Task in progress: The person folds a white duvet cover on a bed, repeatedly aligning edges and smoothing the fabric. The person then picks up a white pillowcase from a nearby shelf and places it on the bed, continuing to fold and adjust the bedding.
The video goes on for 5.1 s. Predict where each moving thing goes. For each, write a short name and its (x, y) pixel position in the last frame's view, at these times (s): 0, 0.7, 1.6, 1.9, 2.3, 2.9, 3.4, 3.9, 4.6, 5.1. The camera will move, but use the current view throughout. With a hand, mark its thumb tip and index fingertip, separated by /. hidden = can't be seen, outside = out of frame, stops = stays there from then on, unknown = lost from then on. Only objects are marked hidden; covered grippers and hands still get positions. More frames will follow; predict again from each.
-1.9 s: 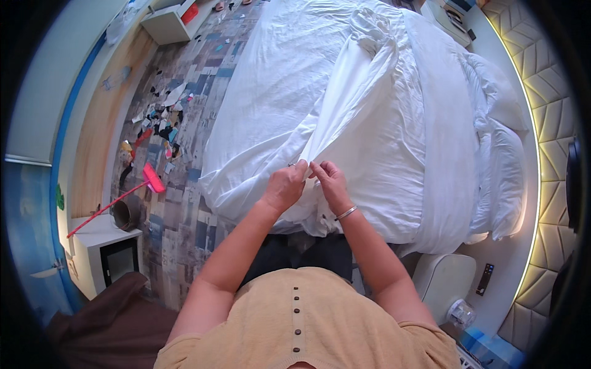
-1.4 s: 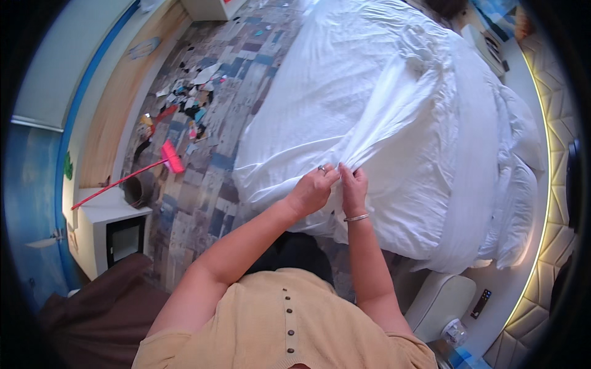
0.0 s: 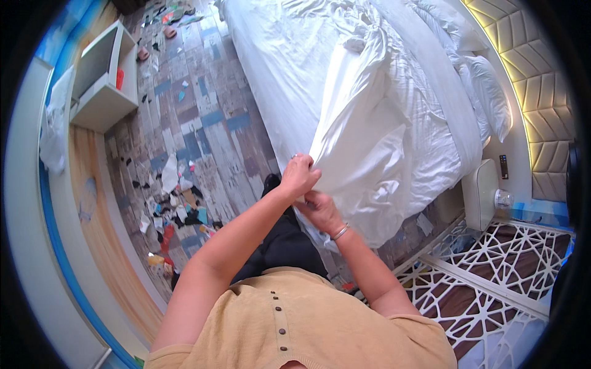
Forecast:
white duvet cover: (362, 129) (368, 108) (351, 72) (349, 57) (343, 44) (349, 42) (346, 20) (324, 32) (305, 30) (295, 20)
left hand: (318, 168)/(309, 165) (322, 128)/(325, 122) (312, 62)/(306, 67) (278, 69)/(281, 68) (275, 70)/(282, 69) (315, 37)/(314, 52) outside (281, 61)/(285, 59) (249, 30)/(252, 35) (262, 43)/(264, 54)
right hand: (298, 204)/(305, 202) (353, 181)/(364, 184) (274, 72)/(278, 73) (296, 49)/(307, 59) (301, 55)/(298, 57) (312, 42)/(307, 45) (296, 25)/(302, 33) (281, 47)/(290, 58) (270, 58)/(276, 64) (239, 43)/(250, 49)

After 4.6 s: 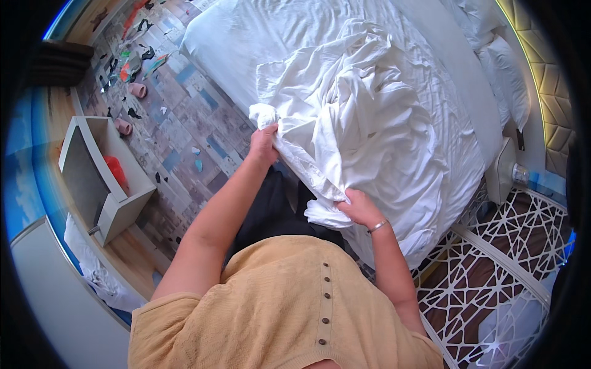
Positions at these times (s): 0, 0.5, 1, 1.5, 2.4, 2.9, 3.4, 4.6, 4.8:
white duvet cover: (356, 125) (346, 122) (343, 117) (343, 100) (336, 120) (338, 114) (335, 117) (353, 102) (352, 106)
left hand: (275, 124)/(277, 122) (311, 162)/(313, 164) (291, 202)/(291, 193) (296, 184)/(305, 171) (299, 210)/(287, 202) (304, 207)/(297, 200) (284, 143)/(288, 146) (300, 144)/(308, 128) (285, 117)/(296, 117)
right hand: (339, 204)/(342, 199) (302, 206)/(315, 203) (315, 163)/(316, 164) (336, 135)/(340, 133) (328, 141)/(333, 131) (306, 157)/(315, 145) (283, 177)/(283, 172) (343, 119)/(329, 113) (362, 118)/(350, 108)

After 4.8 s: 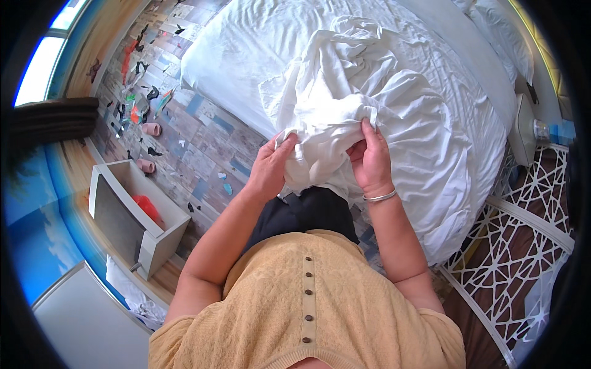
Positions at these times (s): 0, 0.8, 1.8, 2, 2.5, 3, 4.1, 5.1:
white duvet cover: (356, 111) (360, 115) (354, 92) (353, 91) (353, 91) (351, 72) (364, 83) (368, 97)
left hand: (293, 138)/(304, 134) (335, 162)/(330, 136) (369, 110)/(368, 90) (306, 105)/(295, 93) (271, 101)/(271, 97) (353, 129)/(357, 113) (308, 100)/(314, 101) (310, 115)/(318, 113)
right hand: (367, 120)/(354, 113) (371, 132)/(350, 128) (374, 124)/(374, 115) (348, 134)/(352, 129) (372, 111)/(370, 113) (349, 97)/(342, 99) (355, 112)/(353, 95) (348, 120)/(352, 94)

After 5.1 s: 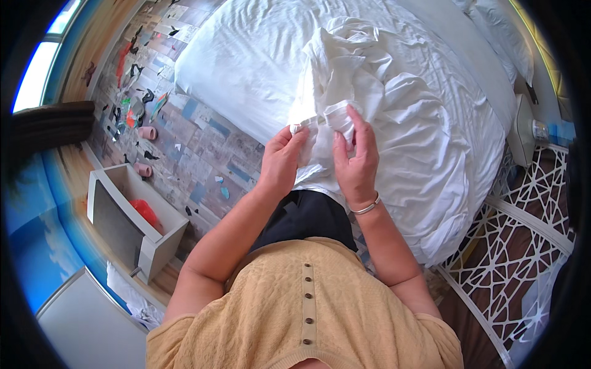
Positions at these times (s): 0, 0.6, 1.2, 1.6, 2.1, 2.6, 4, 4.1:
white duvet cover: (365, 111) (359, 106) (357, 104) (355, 107) (356, 110) (379, 102) (229, 67) (228, 64)
left hand: (305, 130)/(313, 128) (316, 138)/(318, 131) (287, 121)/(297, 125) (293, 128)/(304, 132) (300, 137)/(307, 144) (300, 119)/(307, 126) (158, 83)/(166, 79) (157, 82)/(165, 79)
right hand: (344, 136)/(348, 110) (327, 141)/(330, 124) (369, 115)/(363, 110) (319, 148)/(312, 135) (312, 152)/(307, 141) (303, 128)/(309, 108) (144, 90)/(149, 87) (138, 89)/(143, 86)

